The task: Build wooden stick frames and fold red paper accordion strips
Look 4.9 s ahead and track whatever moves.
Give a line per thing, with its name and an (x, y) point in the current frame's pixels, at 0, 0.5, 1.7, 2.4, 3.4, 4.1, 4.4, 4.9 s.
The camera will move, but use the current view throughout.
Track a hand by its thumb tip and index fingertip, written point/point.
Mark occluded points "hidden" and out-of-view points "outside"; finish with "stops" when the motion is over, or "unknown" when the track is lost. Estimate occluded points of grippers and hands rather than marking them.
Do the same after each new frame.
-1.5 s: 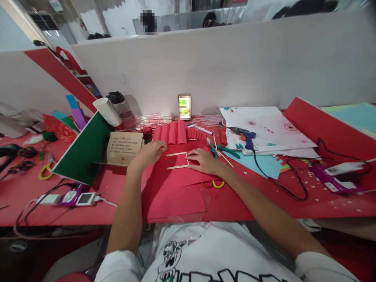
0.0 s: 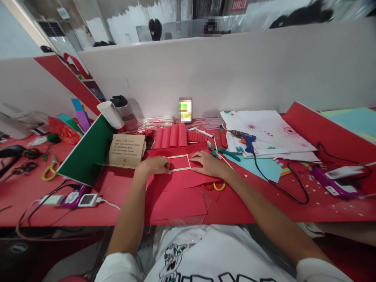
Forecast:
short wooden stick: (189, 161) (189, 162) (194, 163) (196, 148) (187, 147) stops
teal-handled cutters: (227, 154) (227, 154) (227, 154) (227, 154) (215, 150) (215, 152) (205, 153) (202, 151)
left hand: (170, 173)/(166, 172) (170, 173)/(166, 172) (171, 172)/(166, 171) (196, 157)/(193, 159) (188, 150)/(187, 153) (189, 147)/(189, 151) (189, 147)/(192, 148) (189, 147)/(192, 148)
right hand: (192, 169)/(188, 162) (191, 168)/(187, 162) (195, 161)/(193, 164) (195, 150)/(197, 144) (216, 157)/(218, 150) (209, 150)/(206, 152) (199, 154)/(194, 150) (200, 155)/(194, 147)

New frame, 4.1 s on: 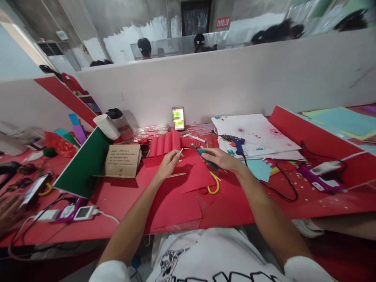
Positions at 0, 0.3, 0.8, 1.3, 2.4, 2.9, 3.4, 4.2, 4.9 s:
teal-handled cutters: (206, 157) (197, 159) (194, 157) (195, 157) (193, 159) (192, 159) (192, 158) (192, 161) (210, 150)
left hand: (182, 153)/(183, 158) (182, 154)/(185, 155) (182, 154)/(185, 155) (182, 154)/(181, 152) (180, 161)/(183, 156) (181, 160)/(181, 155) (179, 159)/(180, 155) (177, 164)/(180, 165) (146, 147)/(148, 143)
right hand: (201, 155)/(198, 157) (192, 160)/(187, 157) (192, 160)/(187, 154) (192, 161)/(188, 150) (189, 163)/(191, 160) (187, 163)/(192, 161) (187, 162)/(191, 159) (190, 167)/(192, 159) (205, 151)/(210, 144)

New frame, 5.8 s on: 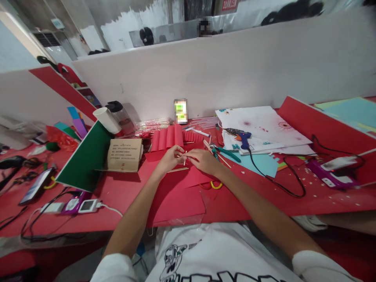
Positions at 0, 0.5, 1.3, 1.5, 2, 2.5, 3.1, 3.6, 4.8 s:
short wooden stick: (185, 160) (184, 158) (186, 162) (186, 162) (186, 162) (185, 161) (185, 161) (185, 161) (199, 144)
left hand: (188, 158)/(183, 153) (182, 172)/(179, 168) (178, 173)/(177, 172) (178, 172)/(177, 172) (180, 171)/(176, 171) (180, 169)/(177, 169) (175, 163)/(177, 160) (177, 167)/(178, 162) (180, 162)/(181, 160)
right hand: (189, 158)/(181, 157) (189, 162)/(182, 162) (188, 163)/(184, 164) (188, 164)/(184, 164) (188, 164)/(184, 164) (188, 164)/(184, 164) (188, 164)/(183, 164) (188, 164)/(184, 163) (202, 149)/(198, 139)

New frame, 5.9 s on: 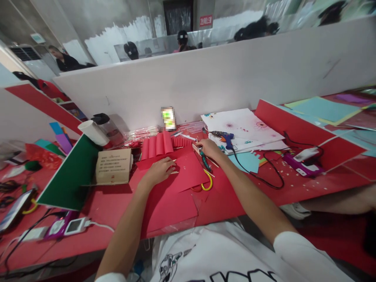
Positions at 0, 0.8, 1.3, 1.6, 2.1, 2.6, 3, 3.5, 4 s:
short wooden stick: (196, 148) (193, 148) (192, 147) (187, 152) (190, 150) (189, 149) (189, 150) (190, 152) (189, 149)
long wooden stick: hidden (188, 143) (179, 146) (181, 146) (191, 145) (191, 144) (193, 144) (192, 145) (194, 142)
left hand: (174, 167)/(177, 166) (186, 157)/(186, 155) (186, 155)/(187, 153) (183, 156)/(182, 155) (186, 158)/(185, 157) (183, 157)/(184, 158) (181, 156)/(183, 157) (175, 149)/(175, 153) (185, 155)/(183, 157)
right hand: (201, 148)/(195, 147) (197, 145)/(185, 142) (190, 145)/(190, 135) (186, 152)/(185, 144) (189, 147)/(193, 142) (190, 146)/(194, 142) (190, 146)/(193, 141) (190, 148)/(192, 142) (191, 146)/(195, 141)

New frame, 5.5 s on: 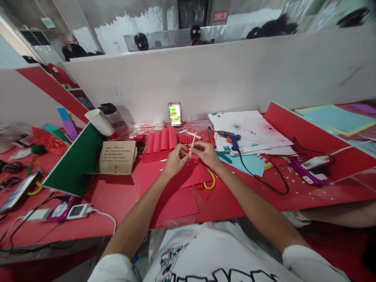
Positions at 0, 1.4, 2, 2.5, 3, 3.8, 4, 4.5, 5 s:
teal-handled cutters: (224, 157) (224, 157) (224, 157) (224, 157) (224, 157) (224, 157) (224, 157) (224, 157) (206, 152)
right hand: (190, 150)/(189, 148) (190, 150)/(189, 150) (189, 151)/(188, 151) (190, 150)/(189, 151) (189, 151)/(188, 151) (188, 152)/(188, 152) (189, 152)/(188, 151) (195, 145)/(193, 144) (200, 163)/(207, 149)

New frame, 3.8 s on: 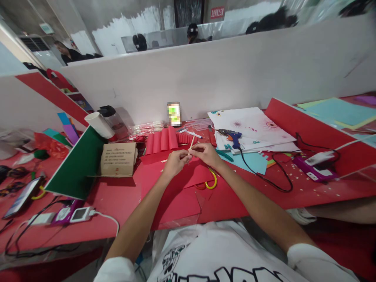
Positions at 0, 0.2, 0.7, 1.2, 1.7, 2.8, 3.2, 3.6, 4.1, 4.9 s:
short wooden stick: (190, 152) (188, 152) (188, 152) (186, 151) (186, 151) (186, 157) stops
teal-handled cutters: (224, 155) (224, 155) (224, 155) (207, 151) (207, 146) (201, 151) (200, 153) stops
long wooden stick: (192, 145) (190, 146) (188, 146) (186, 145) (186, 145) (186, 148) (189, 151) stops
right hand: (189, 152)/(189, 152) (189, 152)/(188, 151) (195, 145)/(193, 143) (200, 162)/(207, 148) (206, 148)/(208, 146) (202, 155)/(194, 148) (202, 157)/(193, 151) (202, 158)/(193, 151) stops

